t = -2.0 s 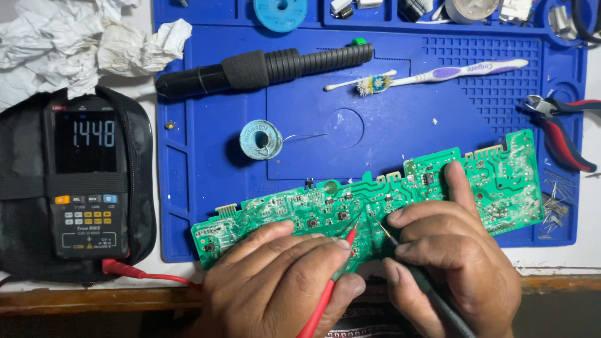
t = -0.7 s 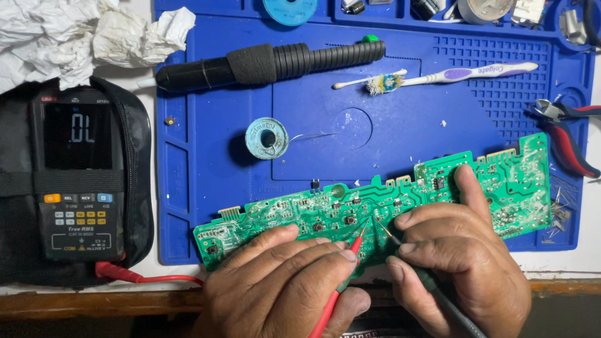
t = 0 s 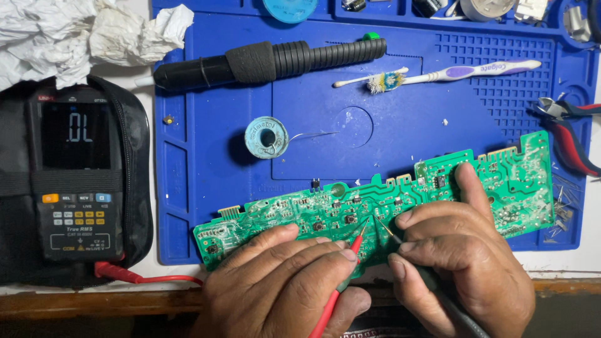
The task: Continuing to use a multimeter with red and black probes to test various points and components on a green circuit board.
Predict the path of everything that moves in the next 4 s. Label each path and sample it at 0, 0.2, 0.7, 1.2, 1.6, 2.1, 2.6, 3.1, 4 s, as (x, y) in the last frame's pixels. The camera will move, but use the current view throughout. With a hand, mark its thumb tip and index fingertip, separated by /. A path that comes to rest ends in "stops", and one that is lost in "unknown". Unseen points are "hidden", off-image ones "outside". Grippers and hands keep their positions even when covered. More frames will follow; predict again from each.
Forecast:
left hand: (364, 284)/(348, 262) (366, 286)/(350, 261) (365, 287)/(349, 262) (367, 287)/(350, 262) (367, 291)/(350, 262) (367, 287)/(350, 264) (366, 285)/(349, 263) (369, 298)/(349, 261) (378, 286)/(354, 256)

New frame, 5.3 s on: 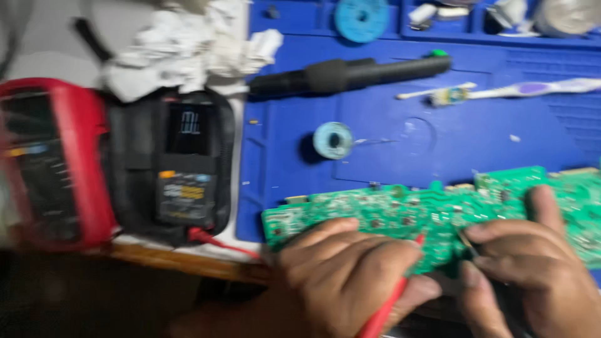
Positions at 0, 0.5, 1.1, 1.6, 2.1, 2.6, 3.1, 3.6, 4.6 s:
red multimeter probe: (396, 293) (389, 299) (400, 309) (389, 293) (390, 288) (391, 287) (390, 291) (391, 288) (388, 286)
black multimeter probe: (498, 289) (494, 235) (504, 276) (496, 310) (494, 307) (491, 307) (488, 311) (486, 308) (484, 291)
left hand: (434, 286)/(411, 253) (416, 288)/(397, 268) (440, 294)/(414, 265) (424, 296)/(402, 259) (424, 289)/(401, 257) (424, 291)/(402, 257) (422, 293)/(401, 259) (423, 293)/(402, 258) (418, 286)/(402, 258)
right hand: (468, 272)/(484, 261) (469, 236)/(468, 226) (488, 264)/(499, 261) (462, 280)/(480, 275) (460, 280)/(477, 274) (456, 283)/(475, 278) (455, 287)/(474, 279) (448, 287)/(466, 280) (447, 263)/(464, 256)

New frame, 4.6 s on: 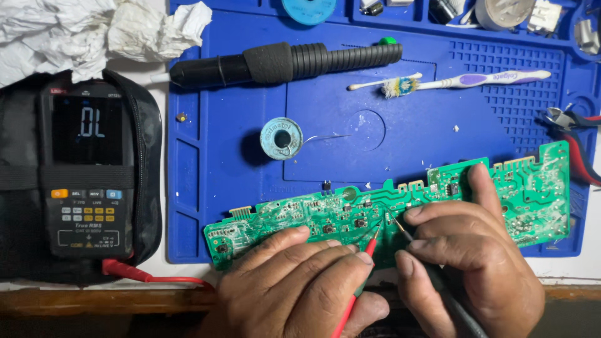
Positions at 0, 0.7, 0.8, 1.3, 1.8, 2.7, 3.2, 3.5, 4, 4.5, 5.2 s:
left hand: (383, 298)/(364, 265) (385, 298)/(365, 263) (385, 299)/(364, 262) (385, 297)/(364, 261) (388, 298)/(363, 260) (388, 299)/(364, 261) (388, 295)/(364, 260) (389, 296)/(363, 261) (389, 297)/(364, 260) (387, 296)/(360, 251) (388, 284)/(369, 250)

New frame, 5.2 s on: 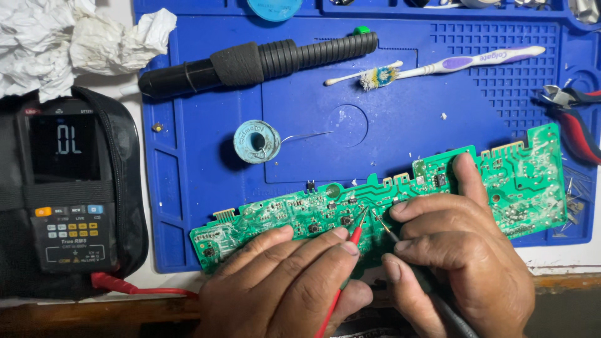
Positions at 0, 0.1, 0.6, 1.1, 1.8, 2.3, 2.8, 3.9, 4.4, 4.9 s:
red multimeter probe: (337, 293) (337, 293) (334, 293) (334, 293) (336, 289) (338, 294) (336, 291) (323, 322) (320, 324) (317, 325)
black multimeter probe: (428, 286) (428, 286) (427, 286) (428, 283) (428, 284) (427, 282) (441, 294) (443, 219) (440, 232) (433, 265)
left hand: (367, 283)/(349, 248) (366, 281)/(349, 250) (359, 279)/(348, 251) (361, 278)/(347, 249) (366, 281)/(348, 244) (373, 274)/(354, 243) (374, 279)/(351, 246) (360, 303)/(337, 267) (352, 311)/(331, 276) (356, 294)/(337, 260)
right hand: (392, 261)/(407, 251) (391, 260)/(407, 251) (392, 258)/(407, 250) (388, 253)/(405, 243) (388, 252)/(403, 243) (393, 252)/(407, 246) (411, 262)/(420, 261) (429, 209)/(421, 194) unknown

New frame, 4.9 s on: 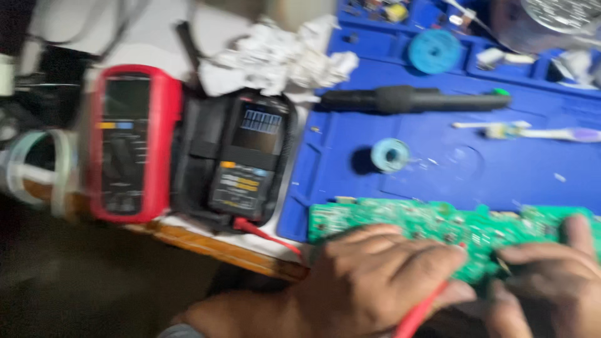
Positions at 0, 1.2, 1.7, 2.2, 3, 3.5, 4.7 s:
red multimeter probe: (431, 300) (429, 294) (421, 283) (422, 279) (421, 268) (414, 272) (402, 282)
black multimeter probe: (526, 299) (517, 316) (523, 310) (512, 307) (511, 308) stops
left hand: (470, 284)/(460, 253) (462, 302)/(445, 270) (456, 294)/(435, 261) (457, 288)/(433, 261) (456, 285)/(433, 245) (439, 285)/(421, 257) (435, 284)/(414, 258)
right hand: (491, 286)/(511, 279) (481, 289)/(505, 280) (485, 279)/(503, 275) (478, 280)/(498, 274) (477, 278)/(499, 275) (479, 283)/(502, 279) (482, 285)/(504, 283)

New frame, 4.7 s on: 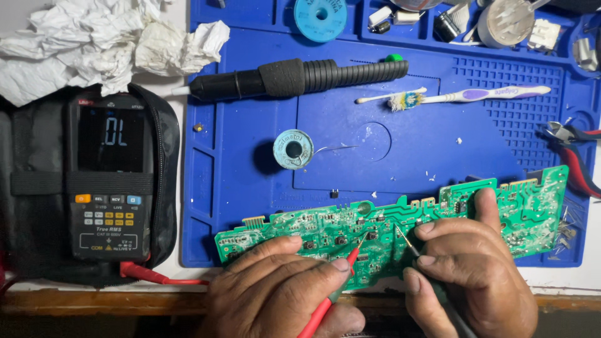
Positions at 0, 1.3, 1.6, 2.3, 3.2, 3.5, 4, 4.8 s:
red multimeter probe: (328, 301) (331, 299) (331, 299) (331, 301) (330, 315) (326, 318) (332, 304) (328, 313)
black multimeter probe: (439, 293) (440, 291) (440, 291) (440, 291) (436, 250) (440, 275) (441, 290) (433, 252)
left hand: (362, 297)/(339, 268) (361, 298)/(340, 263) (365, 298)/(339, 264) (359, 296)/(339, 266) (365, 297)/(347, 271) (366, 314)/(349, 271) (367, 315)/(348, 268) (363, 306)/(342, 279)
right hand: (412, 269)/(430, 265) (412, 270)/(432, 264) (412, 269)/(431, 265) (412, 270)/(430, 263) (427, 257)/(430, 240) (417, 261)/(438, 255) (411, 268)/(428, 264) (421, 255)/(428, 245)

